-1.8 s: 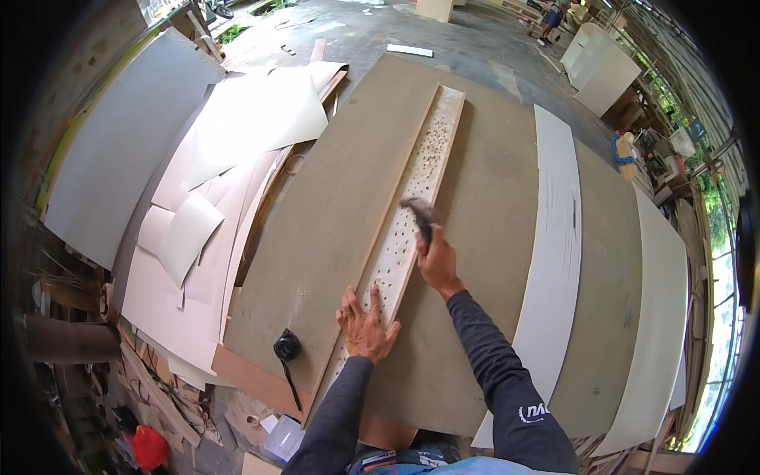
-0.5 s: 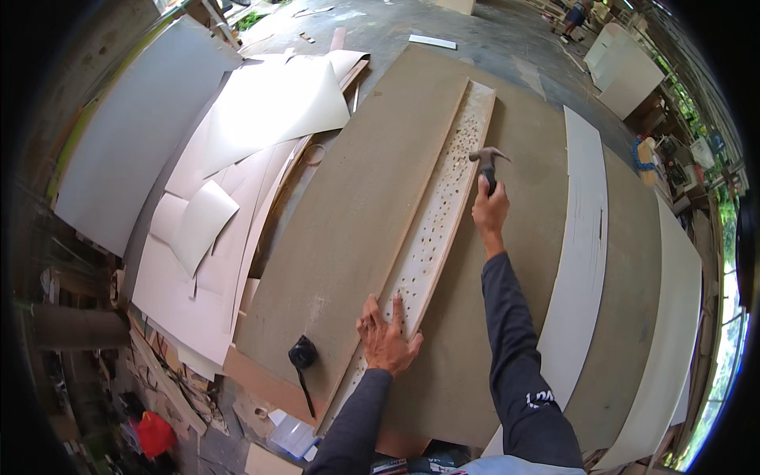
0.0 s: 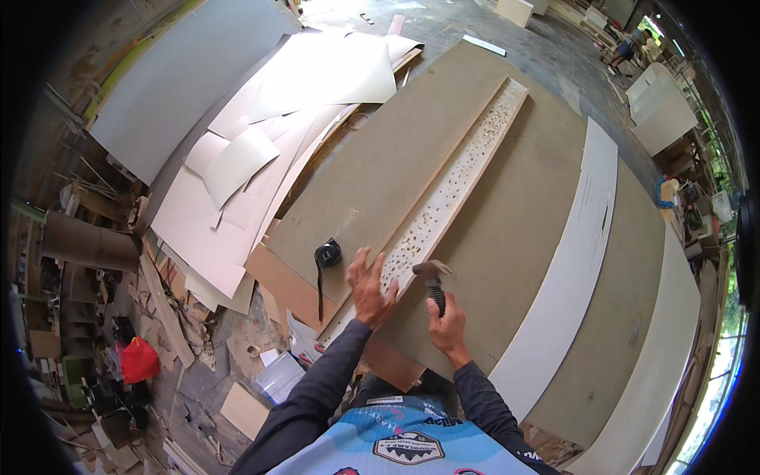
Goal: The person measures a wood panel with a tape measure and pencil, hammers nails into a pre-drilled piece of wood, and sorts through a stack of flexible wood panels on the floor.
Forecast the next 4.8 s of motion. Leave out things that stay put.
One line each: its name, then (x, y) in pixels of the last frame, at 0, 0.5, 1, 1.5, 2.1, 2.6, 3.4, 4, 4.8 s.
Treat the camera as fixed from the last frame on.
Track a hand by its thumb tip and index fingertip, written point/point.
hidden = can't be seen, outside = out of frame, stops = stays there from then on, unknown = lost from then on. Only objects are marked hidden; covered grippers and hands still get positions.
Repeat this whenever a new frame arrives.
claw hammer: (435, 289) (390, 296) (388, 294) (363, 304) stops
white laminate strip with dark scratches: (582, 249) (582, 249) (582, 249) (582, 249) (558, 267) (512, 277) (474, 255) (476, 267) (476, 267)
left hand: (397, 287)/(379, 253) (380, 333)/(360, 301) (369, 326)/(351, 297) (348, 328)/(336, 307) (460, 377)/(453, 377) (370, 388)/(362, 384) (346, 358)/(333, 350) (348, 447)/(346, 446) outside
right hand: (432, 300)/(437, 298) (392, 302)/(401, 290) (383, 299)/(396, 285) (429, 340)/(437, 330) (513, 376)/(533, 373) (448, 385)/(463, 381) (438, 345)/(446, 346) (404, 426)/(410, 422) (324, 423)/(332, 419)

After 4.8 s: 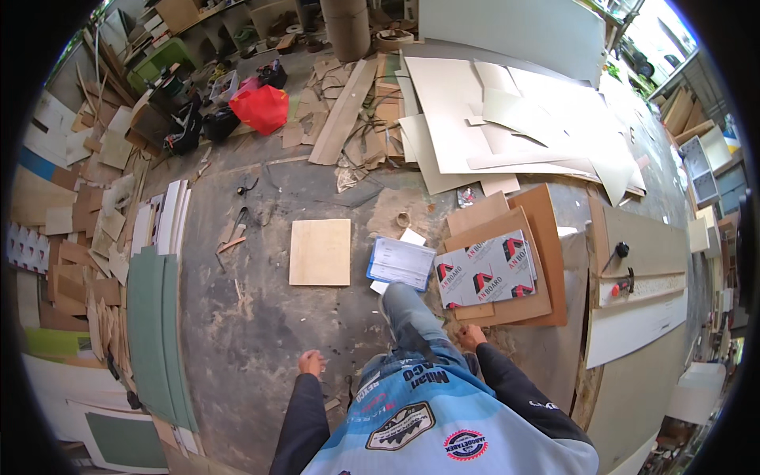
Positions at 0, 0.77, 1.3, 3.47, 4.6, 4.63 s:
large pinkish laminate sheet with dark underside: (457, 125) (457, 125) (457, 125) (457, 125) (482, 98) (481, 99)
wide cream laminate sheet: (427, 163) (427, 163) (427, 163) (415, 166) (396, 93) (393, 92)
left hand: (318, 353)/(317, 352) (269, 228)/(269, 243) (284, 142)/(277, 150) (415, 101)/(413, 110) (477, 79)/(480, 81) (478, 79)/(482, 82)
right hand: (456, 332)/(460, 335) (355, 167)/(361, 174) (358, 157)/(361, 163) (406, 170)/(402, 174) (350, 109)/(350, 113) (345, 107)/(346, 111)

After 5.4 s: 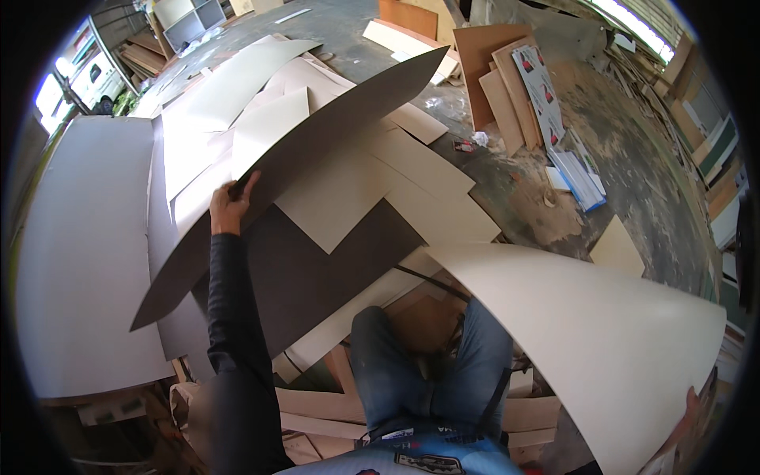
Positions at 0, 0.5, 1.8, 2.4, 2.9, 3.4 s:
large pinkish laminate sheet with dark underside: (279, 166) (252, 181) (263, 263) (250, 280) (230, 260) (212, 156)
wide cream laminate sheet: (606, 338) (606, 329) (443, 158) (270, 163) stops
long wide cream laminate sheet: (338, 196) (338, 196) (338, 196) (338, 196) (338, 196) (304, 186)
left hand: (239, 183)/(244, 180) (168, 265)/(173, 254) (273, 325)/(277, 325) (290, 318)/(296, 315) (263, 262)/(263, 256) (173, 204)/(179, 194)
right hand: (689, 386)/(679, 363) (679, 386)/(668, 366) (565, 160)/(549, 128) (366, 276)/(359, 271) (396, 242)/(384, 238) (350, 218)/(361, 228)

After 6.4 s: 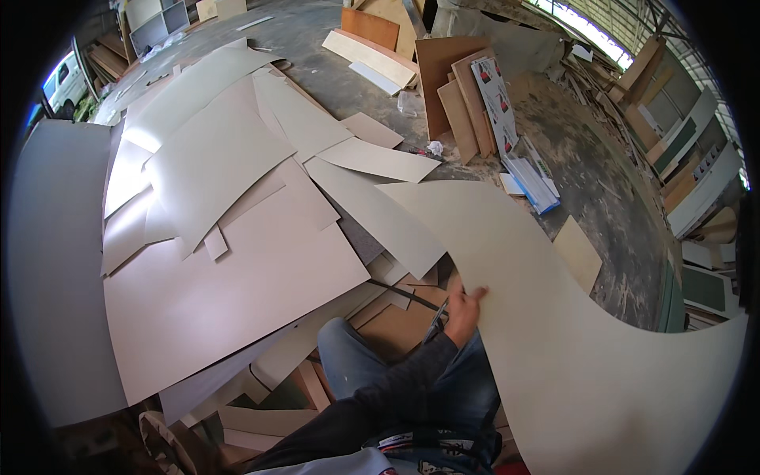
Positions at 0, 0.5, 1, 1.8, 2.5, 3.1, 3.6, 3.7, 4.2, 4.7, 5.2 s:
large pinkish laminate sheet with dark underside: (243, 279) (243, 279) (243, 279) (243, 279) (243, 279) (243, 279) (302, 202) (305, 186) (334, 233) (331, 202) (247, 127)
long wide cream laminate sheet: (558, 332) (551, 312) (396, 222) (268, 207) (244, 216) (207, 197) stops
left hand: (484, 289)/(481, 276) (524, 331)/(526, 295) (199, 148)/(193, 140) (258, 362)/(244, 364) (214, 386)/(211, 386) (243, 362)/(248, 365) (253, 322)/(258, 321) (240, 315)/(242, 315) (267, 345)/(266, 351) (270, 334)/(278, 344) (163, 227)/(168, 209)

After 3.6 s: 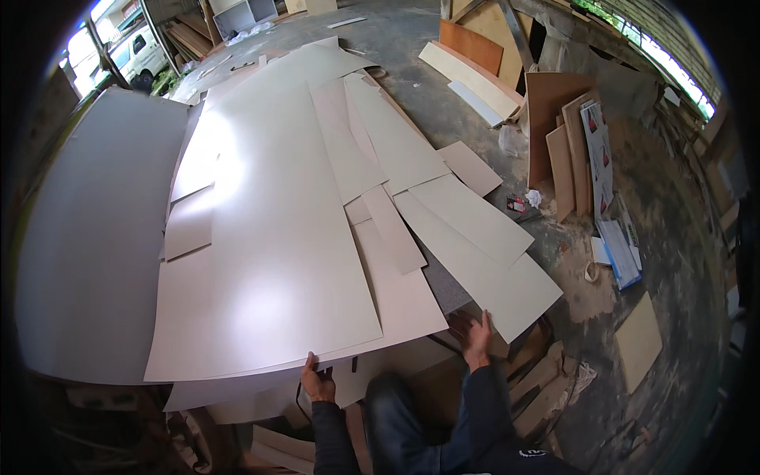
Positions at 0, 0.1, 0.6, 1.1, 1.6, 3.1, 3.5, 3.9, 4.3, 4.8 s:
large pinkish laminate sheet with dark underside: (392, 291) (401, 283) (417, 301) (432, 292) (302, 220) (249, 174) (292, 196) (302, 246) (286, 331) (317, 322)
short cream laminate sheet: (395, 140) (395, 140) (395, 140) (395, 140) (395, 140) (405, 148) (442, 210) (544, 257) (694, 328) (634, 208)
left hand: (310, 354)/(315, 353) (298, 348)/(301, 347) (319, 374)/(317, 376) (325, 369)/(331, 376) (223, 265)/(232, 243) (153, 217)/(175, 213) (202, 269)/(219, 254) (248, 288)/(260, 270) (318, 318)/(316, 316) (350, 342)/(353, 343)
right hand: (485, 311)/(460, 312) (490, 307)/(463, 301) (455, 343)/(447, 341) (408, 302)/(407, 299) (345, 167)/(334, 193) (399, 198)/(399, 205) (479, 301)/(475, 301) (573, 350)/(569, 340) (690, 400)/(694, 364) (654, 284)/(656, 246)

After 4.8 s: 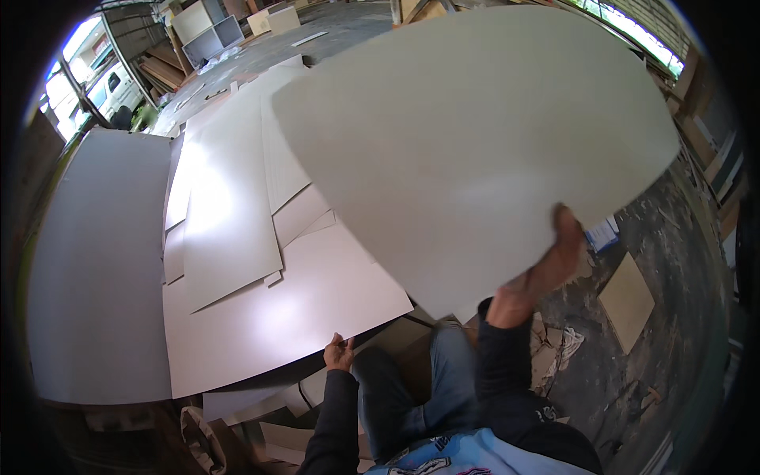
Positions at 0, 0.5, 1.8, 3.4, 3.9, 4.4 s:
large pinkish laminate sheet with dark underside: (291, 309) (321, 306) (299, 310) (300, 317) stops
short cream laminate sheet: (475, 154) (229, 257) stops
long narrow cream laminate strip: (443, 267) (443, 267) (509, 265) (541, 297) (552, 317) (510, 303)
left hand: (333, 334)/(336, 334) (328, 344)/(333, 340) (333, 336)/(337, 333) (442, 275)/(450, 270) (474, 310)/(475, 305) (463, 300)/(464, 298)
right hand: (559, 221)/(545, 184) (309, 313)/(306, 316) (612, 343)/(609, 338) unknown

